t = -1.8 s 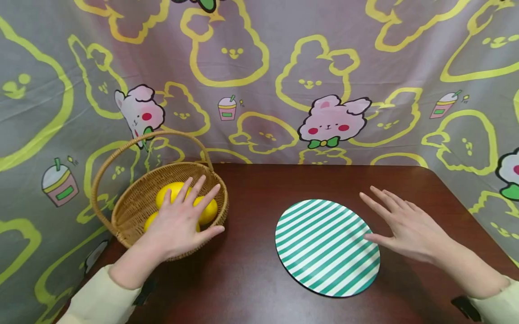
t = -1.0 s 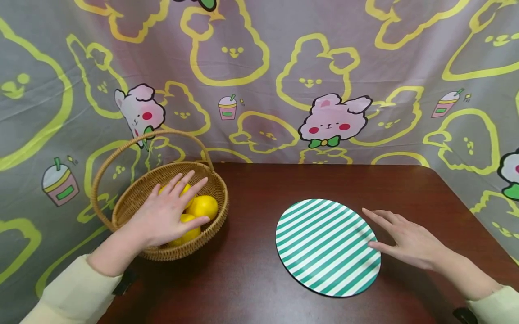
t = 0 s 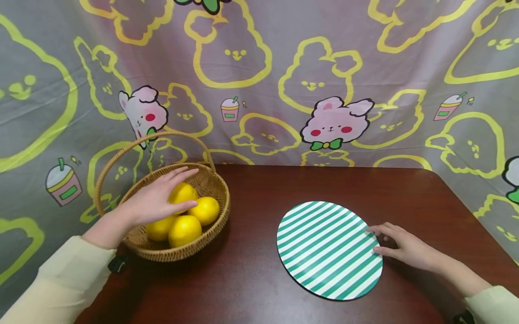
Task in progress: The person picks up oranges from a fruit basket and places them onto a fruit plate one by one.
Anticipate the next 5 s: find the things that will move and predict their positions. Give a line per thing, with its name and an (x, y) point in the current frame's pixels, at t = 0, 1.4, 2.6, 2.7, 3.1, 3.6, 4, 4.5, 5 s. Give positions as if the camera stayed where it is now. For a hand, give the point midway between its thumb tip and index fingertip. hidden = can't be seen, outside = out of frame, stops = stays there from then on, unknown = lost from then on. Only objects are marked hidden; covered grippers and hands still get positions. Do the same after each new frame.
yellow lemon-like citrus fruit: (182, 196) (179, 197) (183, 195) (185, 194) (204, 189) (250, 181) (277, 176) (314, 185) (333, 199)
left hand: (196, 186) (185, 192) (189, 194) (191, 193) (210, 188) (255, 181) (284, 177) (321, 186) (338, 200)

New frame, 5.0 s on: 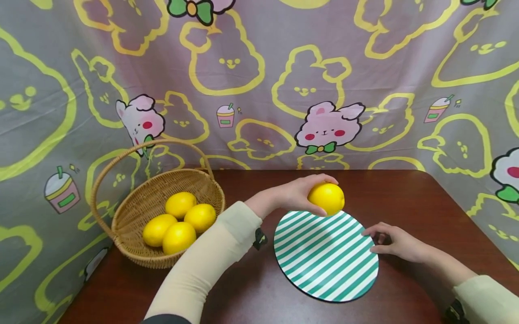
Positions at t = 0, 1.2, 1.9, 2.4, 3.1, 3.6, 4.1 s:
yellow lemon-like citrus fruit: (326, 199) (344, 218) (345, 216) stops
left hand: (332, 201) (349, 220) (348, 217) (348, 215) (346, 211) (338, 207) (327, 203)

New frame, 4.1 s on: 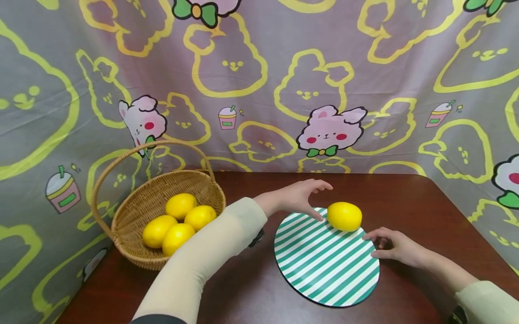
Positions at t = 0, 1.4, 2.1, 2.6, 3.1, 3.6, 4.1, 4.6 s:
yellow lemon-like citrus fruit: (200, 220) (200, 220) (200, 220) (200, 220) (202, 219) (201, 218) (202, 210) (204, 198)
left hand: (328, 206) (230, 190) (205, 200) (206, 212) (208, 220) (207, 219) (209, 209) (210, 198)

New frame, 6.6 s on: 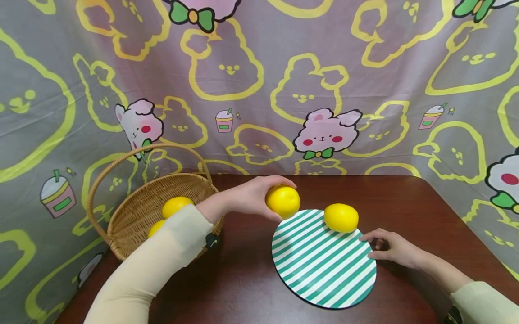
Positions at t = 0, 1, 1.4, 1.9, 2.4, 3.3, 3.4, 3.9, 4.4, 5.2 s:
yellow lemon-like citrus fruit: (282, 202) (303, 214) (306, 218) stops
left hand: (288, 205) (308, 217) (311, 221) (311, 223) (312, 221) (314, 221) (314, 221) (313, 219) (318, 207) (304, 182)

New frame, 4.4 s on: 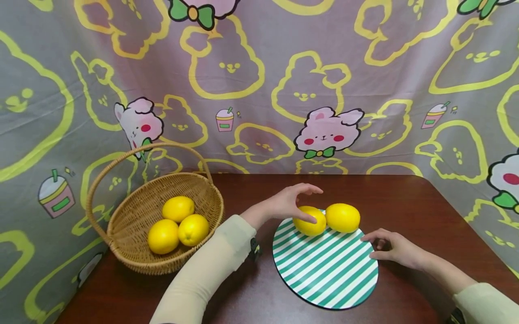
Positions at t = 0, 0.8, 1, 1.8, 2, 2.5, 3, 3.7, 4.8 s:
left hand: (319, 207) (306, 182) (291, 183) (218, 189) (206, 189) (194, 205) (196, 219) (196, 233) (196, 239)

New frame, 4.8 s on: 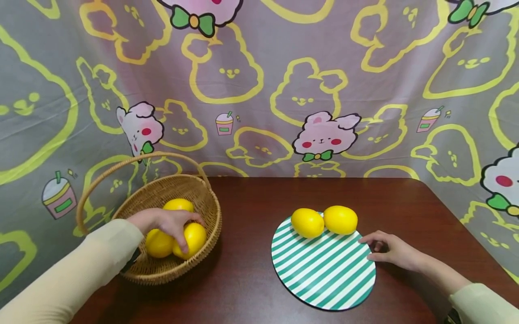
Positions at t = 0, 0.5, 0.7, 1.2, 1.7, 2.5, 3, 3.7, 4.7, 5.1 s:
yellow lemon-like citrus fruit: (189, 240) (191, 231) (192, 223) (200, 200) (216, 195) (259, 204) (280, 218) (323, 238) (343, 250) (343, 249)
left hand: (195, 241) (196, 231) (197, 222) (203, 199) (219, 195) (264, 205) (286, 220) (330, 238) (348, 251) (349, 249)

